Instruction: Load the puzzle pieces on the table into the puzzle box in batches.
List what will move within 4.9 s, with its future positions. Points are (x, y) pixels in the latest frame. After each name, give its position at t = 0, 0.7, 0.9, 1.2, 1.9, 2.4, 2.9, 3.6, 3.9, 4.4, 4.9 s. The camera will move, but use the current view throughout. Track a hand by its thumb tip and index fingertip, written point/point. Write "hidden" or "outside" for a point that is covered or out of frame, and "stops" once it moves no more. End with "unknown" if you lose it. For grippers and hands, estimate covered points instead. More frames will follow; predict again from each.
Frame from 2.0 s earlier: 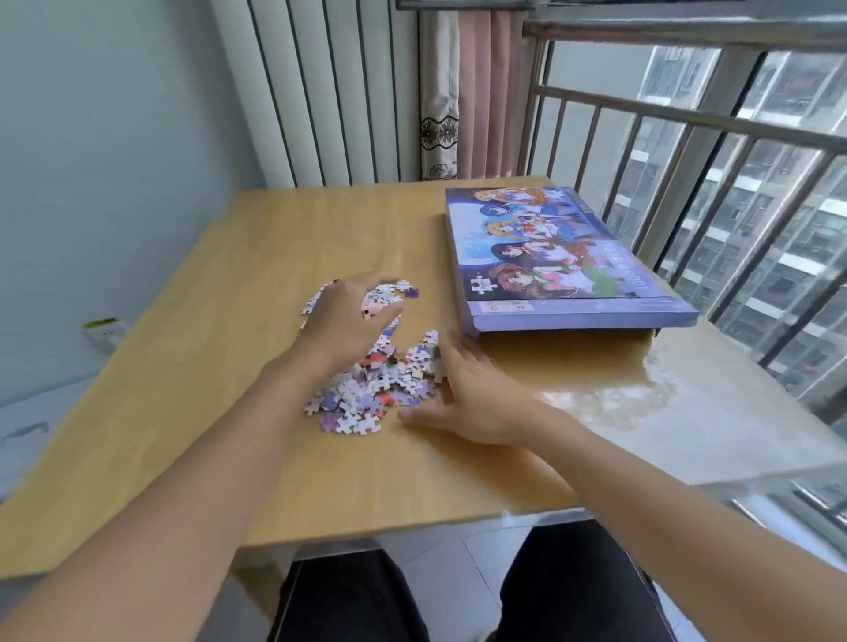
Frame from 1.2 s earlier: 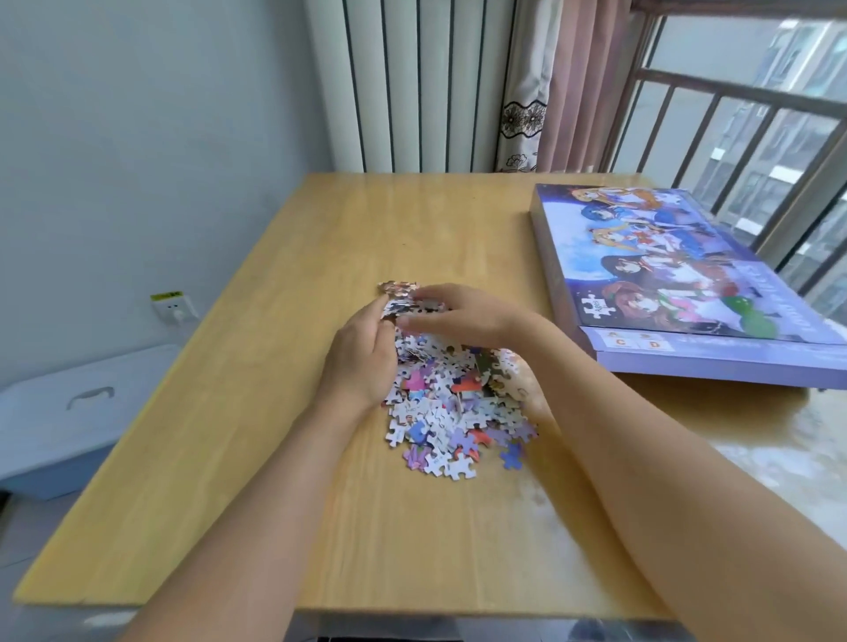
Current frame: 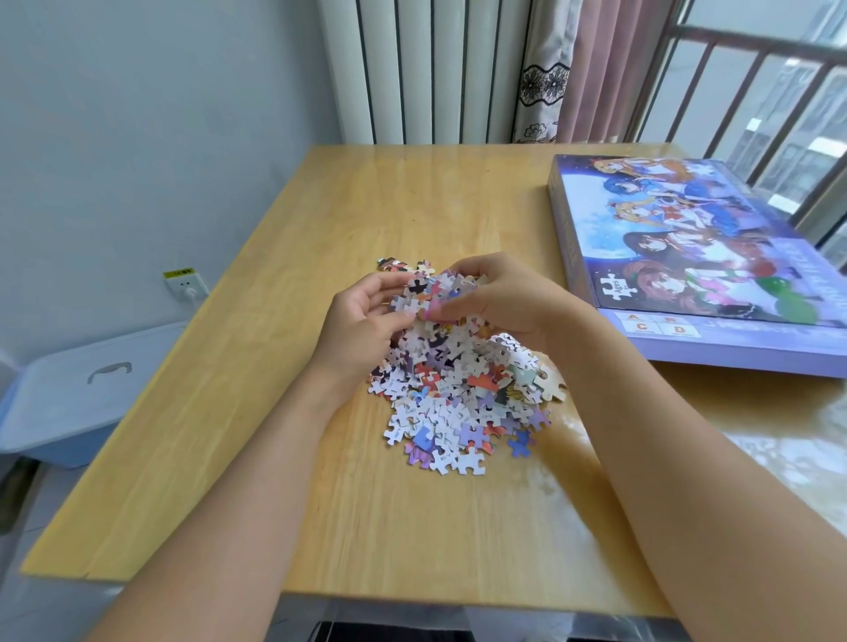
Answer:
purple cartoon puzzle box: (695, 249) (695, 249) (695, 249) (695, 249) (695, 249) (695, 249) (695, 241) (751, 221) (783, 211) (778, 199) (800, 68)
handful of puzzle pieces: (434, 289) (431, 289) (428, 288) (439, 278) (501, 283) (612, 418) (739, 363) (746, 281) (723, 255) (733, 231) hidden
left hand: (415, 313)/(417, 277) (409, 308)/(418, 271) (409, 300)/(405, 275) (390, 283)/(402, 264) (405, 301)/(421, 290) (551, 358)/(565, 301) (660, 269)/(653, 279) (733, 202)/(700, 234) (756, 176)/(733, 208) (765, 137)/(743, 175) outside
right hand: (428, 320)/(436, 294) (418, 320)/(429, 290) (413, 316)/(427, 289) (425, 286)/(447, 266) (489, 279)/(496, 274) (613, 406)/(606, 408) (743, 353)/(739, 350) (774, 262)/(764, 253) (801, 225)/(800, 216) (786, 272)/(774, 254) outside

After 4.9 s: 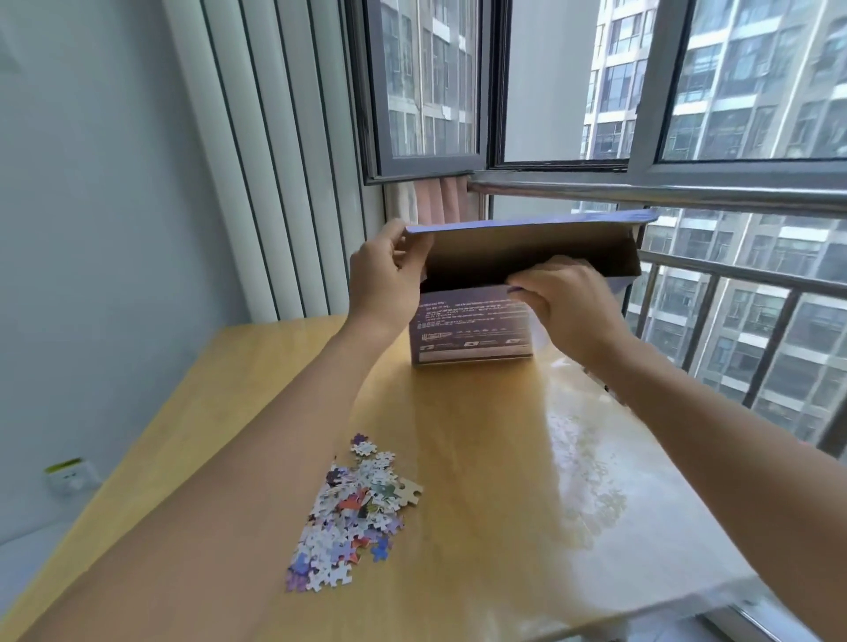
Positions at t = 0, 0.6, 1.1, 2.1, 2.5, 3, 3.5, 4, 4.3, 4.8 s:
purple cartoon puzzle box: (503, 275) (514, 342) (498, 379) stops
pile of loose puzzle pieces: (347, 514) (347, 514) (347, 514) (347, 514) (334, 528) (329, 523) (333, 512) (331, 521) (330, 521) (327, 529)
left hand: (426, 228)/(426, 239) (436, 335)/(438, 346) (374, 433)/(371, 406) (254, 438)/(259, 418) (301, 452)/(320, 448) (295, 451)/(315, 448) (332, 528)/(332, 449) (329, 503)/(329, 430) (337, 477)/(327, 426) (275, 419)/(307, 409)
right hand: (518, 287)/(511, 287) (499, 390)/(483, 391) (355, 560)/(378, 490) (266, 445)/(273, 440) (303, 509)/(313, 439) (334, 508)/(318, 470) (326, 521)/(334, 446) (310, 508)/(311, 468) (315, 508)/(311, 471) (294, 514)/(307, 462)

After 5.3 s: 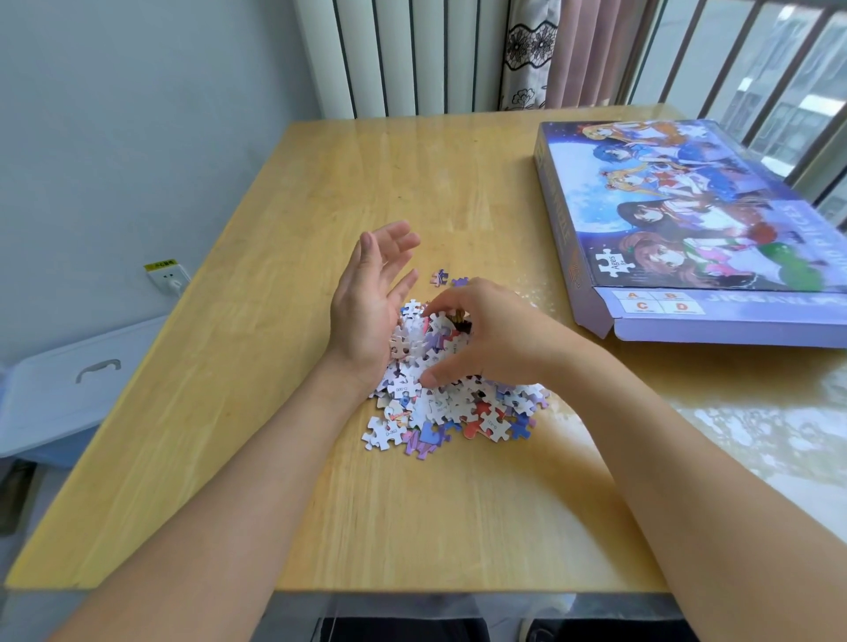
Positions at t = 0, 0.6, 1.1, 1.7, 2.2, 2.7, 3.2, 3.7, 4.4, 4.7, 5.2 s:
purple cartoon puzzle box: (684, 222) (684, 222) (684, 222) (684, 222) (699, 204) (752, 184) (796, 167) outside (747, 194) (706, 218) (684, 235)
pile of loose puzzle pieces: (439, 387) (468, 381) (468, 381) (468, 381) (468, 381) (468, 381) (468, 381) (468, 381) (468, 381) (468, 381) (423, 369)
handful of puzzle pieces: (447, 331) (472, 285) (468, 296) (570, 292) (761, 355) (781, 260) (738, 205) hidden hidden hidden hidden
left hand: (367, 237)/(411, 231) (410, 247)/(424, 252) (436, 293)/(435, 270) (479, 301)/(480, 273) (629, 244)/(620, 252) (677, 162)/(653, 174) (707, 126)/(690, 158) outside (604, 180)/(583, 226) (563, 275)/(560, 268) (406, 439)/(391, 324)
right hand: (416, 381)/(422, 307) (441, 306)/(456, 283) (450, 288)/(441, 290) (540, 279)/(538, 289) (733, 339)/(711, 342) (795, 233)/(759, 227) outside/(845, 115) outside (651, 294)/(644, 304) (488, 404)/(536, 366) (425, 451)/(448, 310)

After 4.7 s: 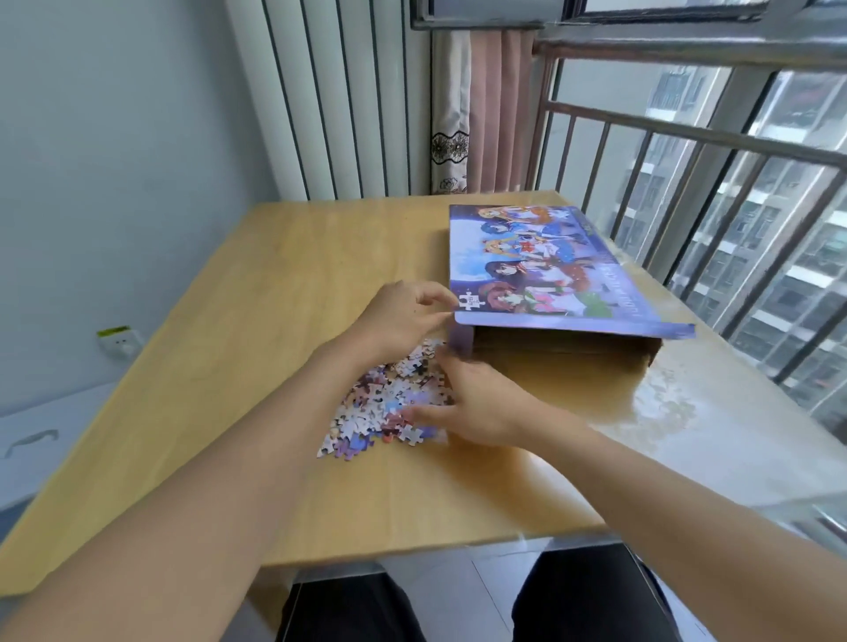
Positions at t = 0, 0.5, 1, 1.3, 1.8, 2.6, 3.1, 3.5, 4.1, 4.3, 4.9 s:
purple cartoon puzzle box: (545, 271) (529, 283) (529, 283) (529, 283) (529, 283) (547, 276) (596, 253) (608, 242) (612, 210) (595, 155) (601, 176)
pile of loose puzzle pieces: (386, 400) (348, 393) (351, 395) (368, 401) stops
handful of puzzle pieces: hidden hidden (368, 388) (365, 373) (389, 373) (522, 385) (568, 293) (556, 273) hidden hidden hidden
left hand: (453, 314)/(454, 310) (336, 446)/(326, 357) (345, 417)/(320, 360) (355, 382)/(337, 346) (367, 366)/(358, 347) (459, 297)/(466, 294) (496, 241)/(493, 247) (506, 228)/(502, 235) (500, 179)/(501, 190) (493, 107)/(488, 123) (475, 152)/(455, 207)
right hand: (399, 412)/(440, 384) (349, 450)/(371, 345) (356, 431)/(387, 383) (352, 398)/(369, 377) (368, 383)/(378, 370) (509, 383)/(510, 377) (556, 287)/(561, 280) (576, 274)/(572, 247) (577, 267)/(568, 252) (597, 193)/(591, 201) (574, 238)/(561, 240)

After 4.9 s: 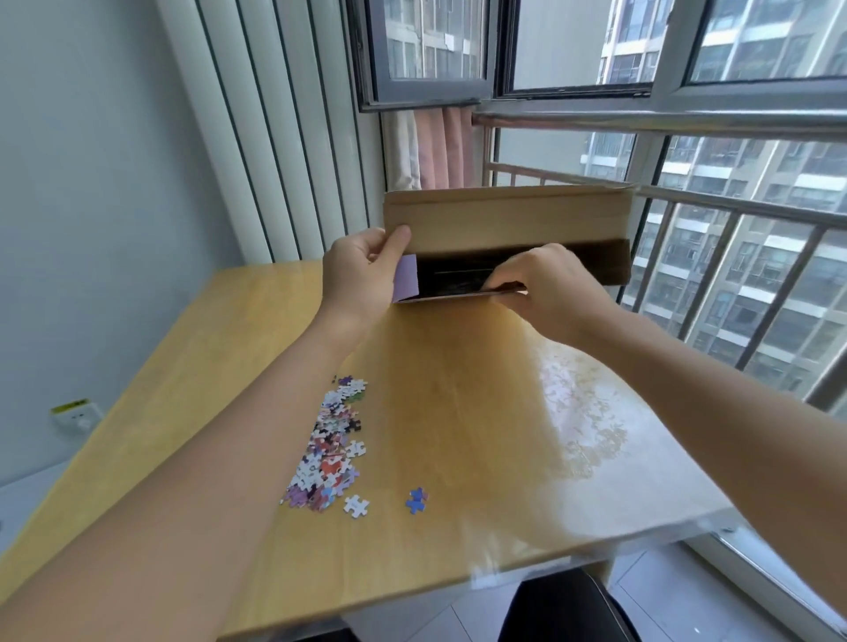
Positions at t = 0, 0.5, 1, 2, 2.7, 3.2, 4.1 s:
purple cartoon puzzle box: (506, 241) (480, 326) (479, 334) stops
blue puzzle piece: (417, 500) (417, 500) (433, 492) (434, 491) (434, 492) (440, 492) (342, 411)
left hand: (400, 226)/(389, 272) (402, 370)/(407, 371) (324, 443)/(308, 418) (353, 515)/(326, 455) (351, 514)/(325, 456) (351, 516)/(323, 456) (264, 424)/(303, 424)
right hand: (496, 291)/(486, 292) (420, 516)/(397, 485) (419, 516)/(398, 500) (427, 515)/(402, 504) (426, 518)/(415, 497) (430, 514)/(411, 497) (326, 446)/(327, 428)

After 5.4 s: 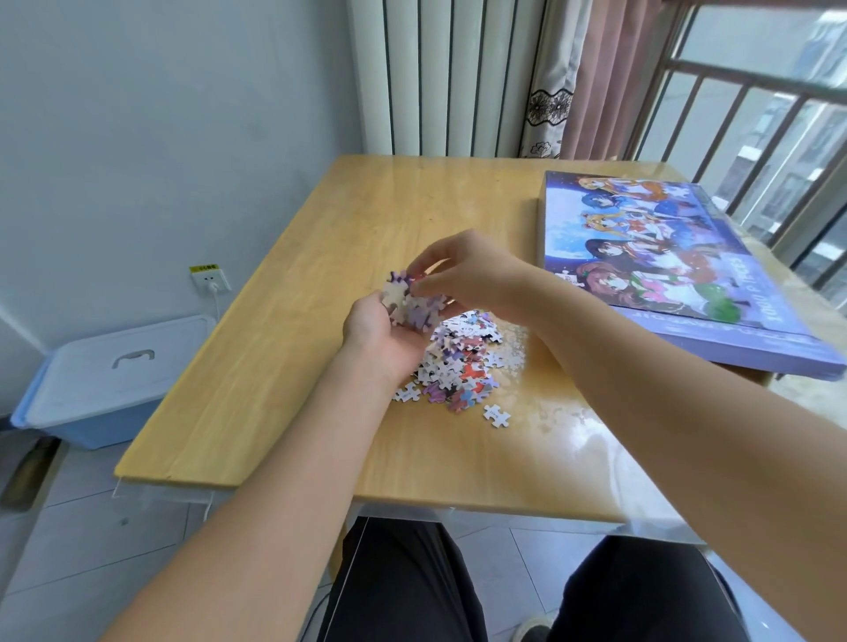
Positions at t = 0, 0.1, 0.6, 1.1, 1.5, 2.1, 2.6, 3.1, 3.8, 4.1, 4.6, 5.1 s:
purple cartoon puzzle box: (651, 262) (651, 262) (651, 262) (651, 262) (651, 262) (653, 249) (678, 223) (711, 180) (649, 256) stops
pile of loose puzzle pieces: (457, 360) (457, 360) (457, 360) (457, 360) (457, 360) (457, 360) (457, 360) (457, 360) (457, 360) (457, 360) (439, 356) (452, 361)
handful of puzzle pieces: (412, 303) (414, 306) (387, 318) (411, 323) (434, 313) (504, 322) (652, 254) hidden hidden hidden hidden hidden
left hand: (386, 297)/(416, 284) (390, 304)/(420, 284) (355, 301)/(390, 295) (377, 307)/(413, 299) (411, 307)/(441, 295) (495, 304)/(510, 293) (625, 234)/(644, 227) (643, 152)/(647, 153) (453, 288)/(484, 289) (346, 311)/(372, 310) (359, 309)/(387, 309) (369, 307)/(395, 301)
right hand: (419, 293)/(415, 282) (424, 289)/(419, 274) (459, 349)/(443, 324) (462, 285)/(448, 281) (447, 271)/(445, 263) (651, 313)/(639, 307) (708, 179)/(715, 197) (763, 99)/(802, 111) (530, 359)/(524, 281) (472, 428)/(491, 324) (429, 382)/(438, 318) (442, 377)/(440, 333)

